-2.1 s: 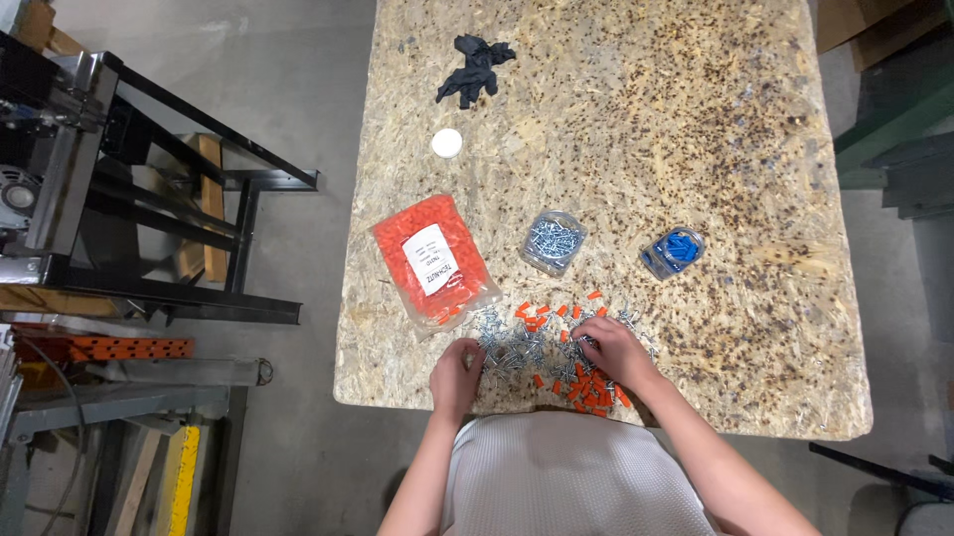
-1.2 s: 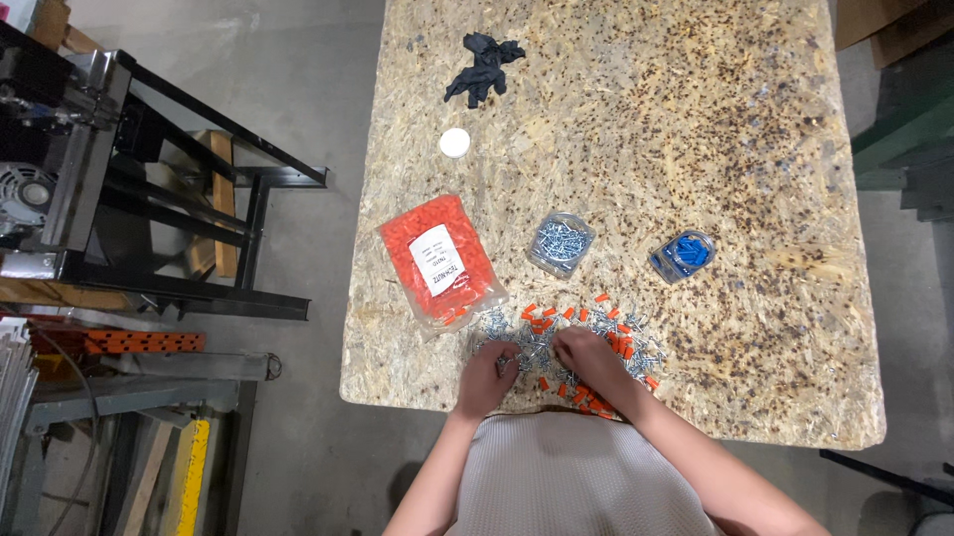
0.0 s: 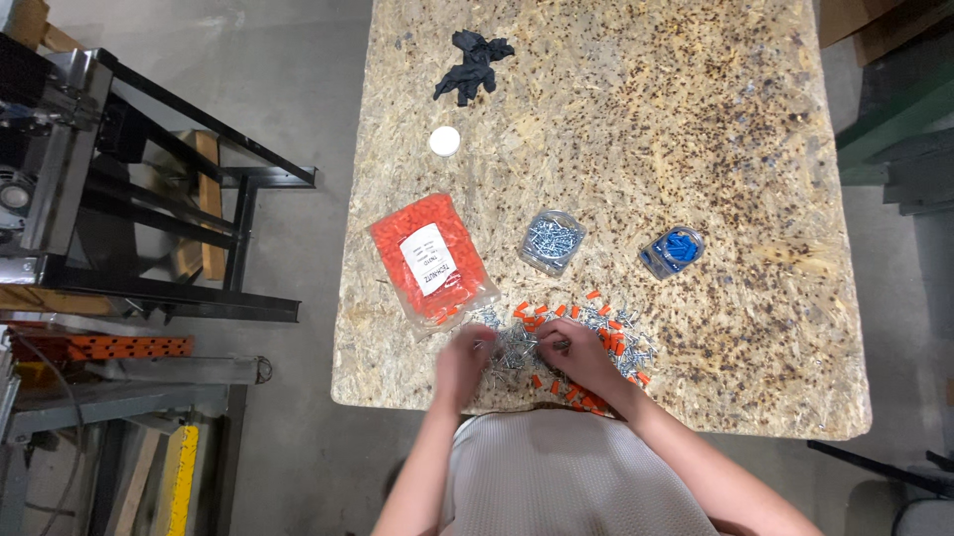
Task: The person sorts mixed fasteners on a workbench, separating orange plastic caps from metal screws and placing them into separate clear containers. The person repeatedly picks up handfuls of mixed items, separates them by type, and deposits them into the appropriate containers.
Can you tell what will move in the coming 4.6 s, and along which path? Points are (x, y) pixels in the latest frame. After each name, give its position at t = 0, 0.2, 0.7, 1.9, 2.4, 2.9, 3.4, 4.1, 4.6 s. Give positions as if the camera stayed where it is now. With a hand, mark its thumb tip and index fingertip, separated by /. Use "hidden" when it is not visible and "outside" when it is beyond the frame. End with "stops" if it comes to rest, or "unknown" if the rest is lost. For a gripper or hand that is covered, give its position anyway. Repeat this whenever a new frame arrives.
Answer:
orange plastic cap: (537, 381) (537, 381) (537, 381) (537, 381) (529, 387) (444, 324) (434, 314) (436, 319) hidden
small bunch of metal screws: (562, 345) (579, 340) (573, 342) (556, 251) hidden hidden hidden hidden hidden
left hand: (491, 343)/(494, 337) (443, 327)/(443, 323) (436, 319)/(440, 313) (505, 367)/(510, 355) (535, 391)/(532, 385) (452, 328)/(448, 325) (439, 316)/(439, 314) (440, 323)/(437, 315) (512, 369)/(518, 352)
right hand: (538, 349)/(536, 340) (556, 339)/(552, 330) (563, 337)/(557, 338) (559, 258)/(548, 251) (563, 354)/(553, 342) (565, 357)/(556, 344) (569, 355)/(557, 337) (565, 320)/(561, 309) (549, 324)/(553, 320)

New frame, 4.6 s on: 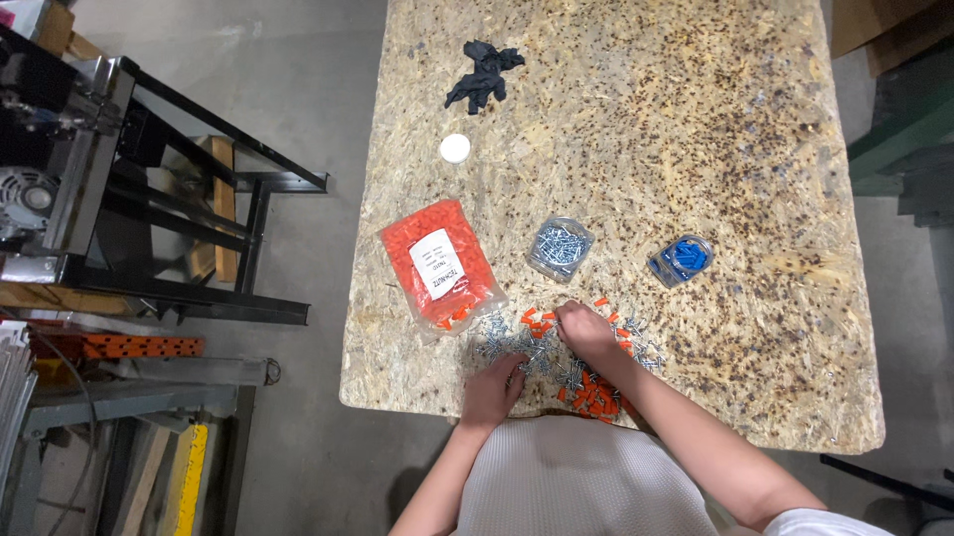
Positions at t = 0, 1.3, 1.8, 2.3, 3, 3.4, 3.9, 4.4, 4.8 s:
orange plastic cap: (562, 393) (562, 393) (562, 393) (562, 393) hidden hidden (453, 319) hidden hidden
left hand: (524, 374)/(530, 357) (499, 383)/(499, 370) (511, 382)/(509, 375) (528, 392)/(526, 377) (548, 392)/(553, 384) (547, 372)/(547, 365) (458, 328)/(459, 324) (464, 325)/(462, 323) (501, 352)/(501, 346)
right hand: (561, 330)/(564, 326) (559, 246)/(554, 243) (583, 369)/(579, 364) (587, 368)/(581, 358) (561, 396)/(564, 390) (544, 391)/(546, 386) (573, 362)/(567, 344) (583, 343)/(583, 341) (576, 342)/(581, 347)

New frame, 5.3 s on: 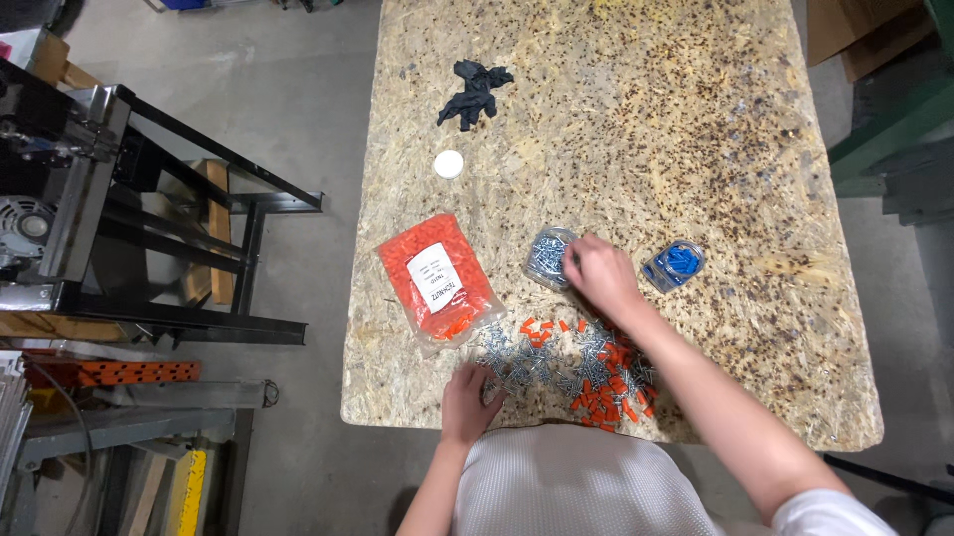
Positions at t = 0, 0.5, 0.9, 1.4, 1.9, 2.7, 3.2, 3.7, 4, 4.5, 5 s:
orange plastic cap: hidden hidden hidden hidden hidden hidden (543, 366) (456, 329) hidden hidden hidden
small bunch of metal screws: hidden hidden hidden hidden hidden hidden (573, 370) (598, 352) (623, 340) (634, 339) hidden
left hand: (504, 395)/(493, 379) (497, 392)/(497, 383) (501, 388)/(499, 379) (489, 390)/(496, 380) (496, 389)/(502, 381) (507, 382)/(515, 374) (549, 370)/(552, 359) (458, 338)/(455, 334) (461, 336)/(457, 338) (453, 337)/(450, 343) (451, 343)/(447, 343)
right hand: (567, 260)/(573, 262) (565, 265)/(560, 260) (606, 373)/(603, 365) (608, 359)/(607, 354) (614, 369)/(605, 364) (600, 352)/(591, 341) (552, 377)/(547, 352) (579, 352)/(578, 330) (604, 338)/(604, 321) (615, 336)/(617, 317) (602, 356)/(606, 354)

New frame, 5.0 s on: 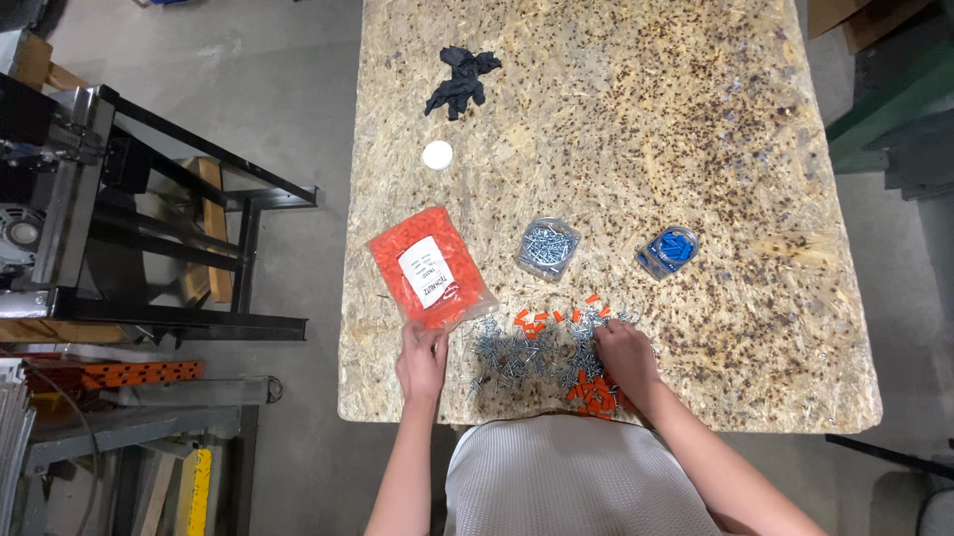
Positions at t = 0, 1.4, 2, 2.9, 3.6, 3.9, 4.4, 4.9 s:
left hand: (445, 338)/(442, 338) (498, 381)/(499, 370) (498, 379)/(504, 369) (480, 346)/(477, 340) (433, 328)/(432, 335) (490, 365)/(492, 345) (508, 402)/(506, 377) (501, 414)/(498, 392)
right hand: (599, 346)/(603, 344) (550, 265)/(546, 261) (542, 337)/(543, 328) (524, 355)/(518, 342) (606, 333)/(608, 319) (592, 367)/(593, 363) (591, 369)/(592, 366) (574, 301)/(573, 297)

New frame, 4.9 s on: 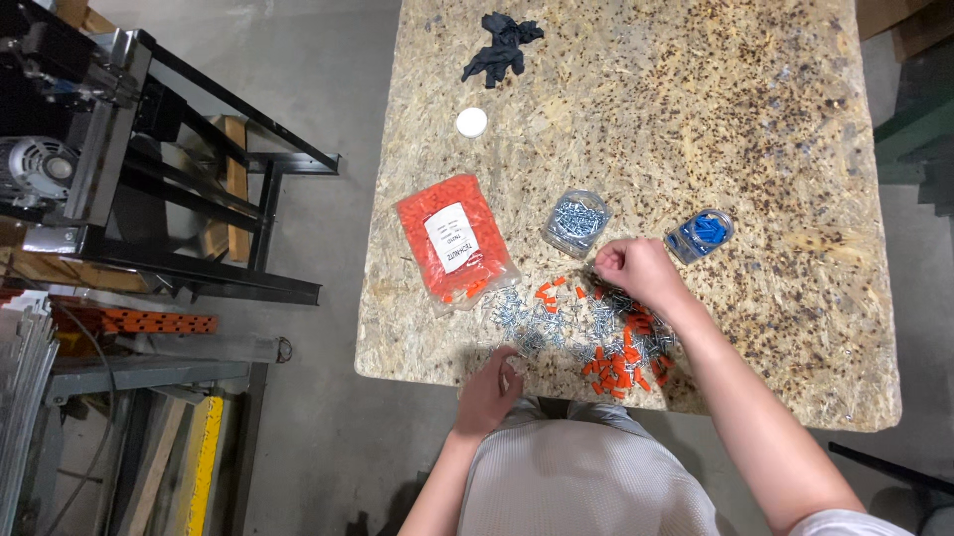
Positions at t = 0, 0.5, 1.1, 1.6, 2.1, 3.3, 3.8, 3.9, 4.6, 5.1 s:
orange plastic cap: hidden hidden hidden (580, 373) (551, 337) (462, 295) hidden hidden hidden hidden
left hand: (517, 379)/(515, 358) (512, 387)/(511, 365) (514, 375)/(518, 361) (534, 364)/(537, 353) (556, 342)/(556, 330) (447, 301)/(459, 297) (493, 330)/(506, 324) (507, 333)/(520, 333) (509, 349)/(520, 344) (517, 346)/(528, 337)
right hand: (601, 273)/(600, 270) (576, 235)/(579, 229) (612, 327)/(613, 327) (600, 380)/(605, 370) (555, 344)/(554, 336) (593, 396)/(592, 397) (595, 355)/(590, 350) (582, 334)/(584, 350) (578, 234)/(575, 249) (607, 259)/(598, 259)

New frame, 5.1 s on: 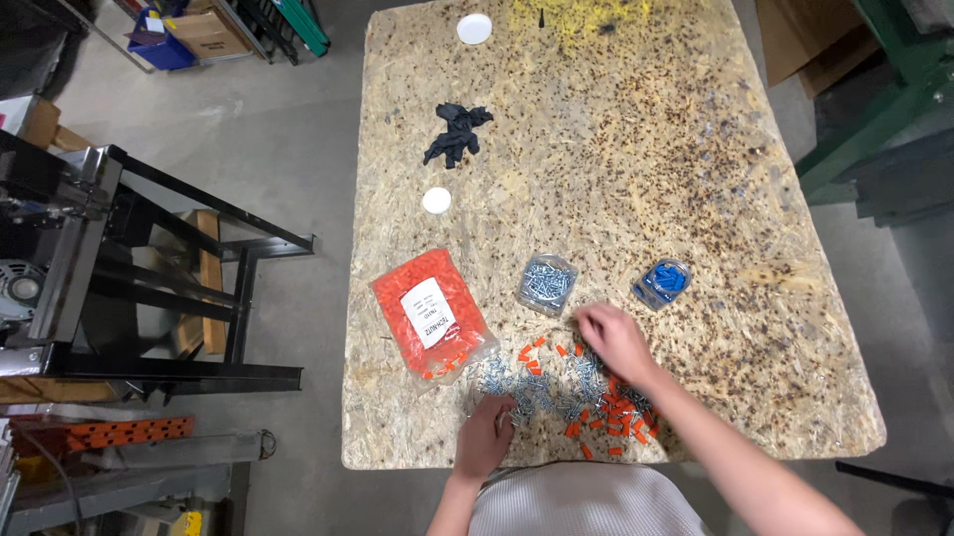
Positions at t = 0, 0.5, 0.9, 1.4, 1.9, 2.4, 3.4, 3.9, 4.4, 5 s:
left hand: (506, 417)/(516, 405) (521, 414)/(532, 410) (518, 392)/(521, 383) (482, 396)/(487, 382) (442, 372)/(446, 374) (439, 370)/(444, 377) (498, 427)/(504, 427) (504, 422)/(508, 421) (501, 424)/(507, 422) (510, 405)/(513, 406)
right hand: (579, 319)/(571, 320) (559, 351)/(549, 347) (540, 386)/(525, 378) (537, 405)/(531, 389) (585, 386)/(578, 371) (597, 388)/(592, 374) (550, 386)/(543, 389) (534, 393)/(541, 389) (546, 332)/(539, 370) (561, 325)/(558, 321)

